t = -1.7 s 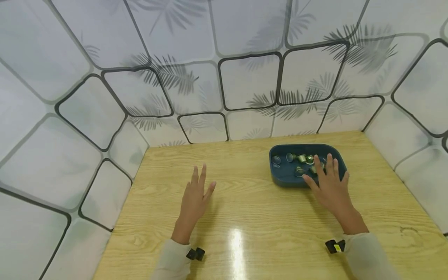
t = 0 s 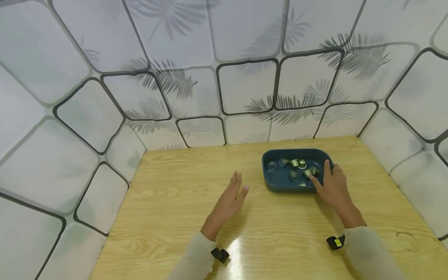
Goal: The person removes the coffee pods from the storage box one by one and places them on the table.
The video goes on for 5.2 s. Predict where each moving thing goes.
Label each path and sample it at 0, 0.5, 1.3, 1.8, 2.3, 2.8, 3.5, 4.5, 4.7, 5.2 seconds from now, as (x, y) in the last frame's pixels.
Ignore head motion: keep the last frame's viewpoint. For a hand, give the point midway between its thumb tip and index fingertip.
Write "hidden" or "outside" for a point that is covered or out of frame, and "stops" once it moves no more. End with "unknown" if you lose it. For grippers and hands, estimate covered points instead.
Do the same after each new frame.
dark blue storage box: (298, 170) (288, 170) (273, 170) (262, 172) (254, 172) (248, 173) stops
left hand: (244, 180) (249, 178) (244, 180) (235, 180) (227, 181) (220, 183) (214, 179) (218, 165) (218, 166) (214, 166)
right hand: (319, 167) (307, 168) (296, 170) (285, 172) (276, 172) (269, 173) stops

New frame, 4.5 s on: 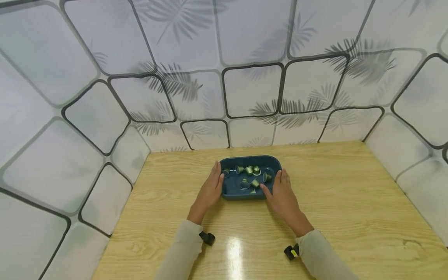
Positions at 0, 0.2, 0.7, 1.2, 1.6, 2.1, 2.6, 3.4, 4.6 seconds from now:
right hand: (271, 178) (271, 178) (270, 175) (264, 169) (263, 175) (263, 181) (263, 184) (262, 187) (263, 177)

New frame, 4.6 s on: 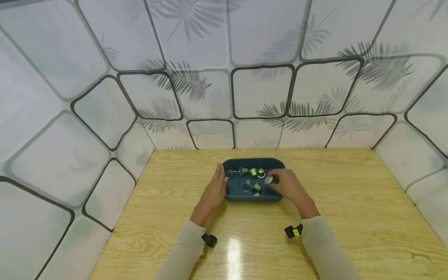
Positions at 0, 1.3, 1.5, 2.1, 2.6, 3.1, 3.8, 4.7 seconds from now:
green coffee pod with silver lid: (270, 180) (287, 169) (291, 169) (298, 168) (300, 171) (301, 174) (300, 178) (298, 180)
right hand: (269, 180) (285, 170) (288, 169) (295, 169) (299, 171) (298, 175) (297, 179) (297, 181)

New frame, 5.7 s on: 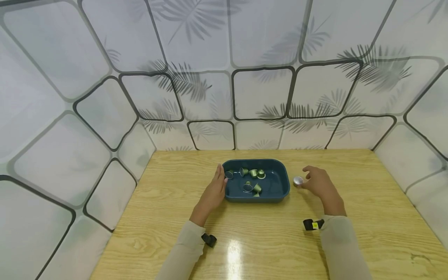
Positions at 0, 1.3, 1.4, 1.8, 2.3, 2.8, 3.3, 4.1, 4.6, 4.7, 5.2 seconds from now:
right hand: (300, 177) (276, 167) (274, 168) (264, 174) (258, 181) (257, 184) (256, 187) (259, 188) stops

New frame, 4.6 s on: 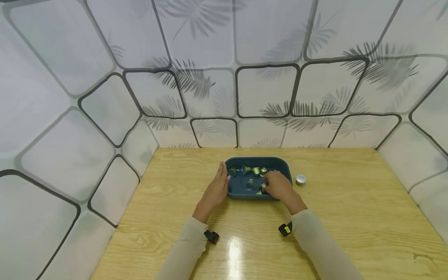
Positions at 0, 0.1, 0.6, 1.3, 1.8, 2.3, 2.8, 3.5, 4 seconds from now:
green coffee pod with silver lid: (264, 186) (264, 186) (263, 183) (263, 182) (265, 180) (269, 180) (275, 180) (284, 182) (291, 183)
right hand: (262, 186) (262, 185) (263, 184) (261, 182) (264, 181) (269, 180) (275, 181) (283, 183) (290, 183)

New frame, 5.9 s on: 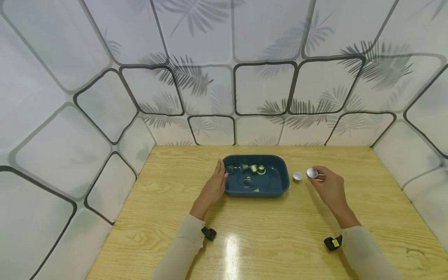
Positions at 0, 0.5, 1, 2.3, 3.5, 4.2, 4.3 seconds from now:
right hand: (310, 174) (310, 175) (309, 176) (311, 177) (295, 169) (271, 175) (269, 176)

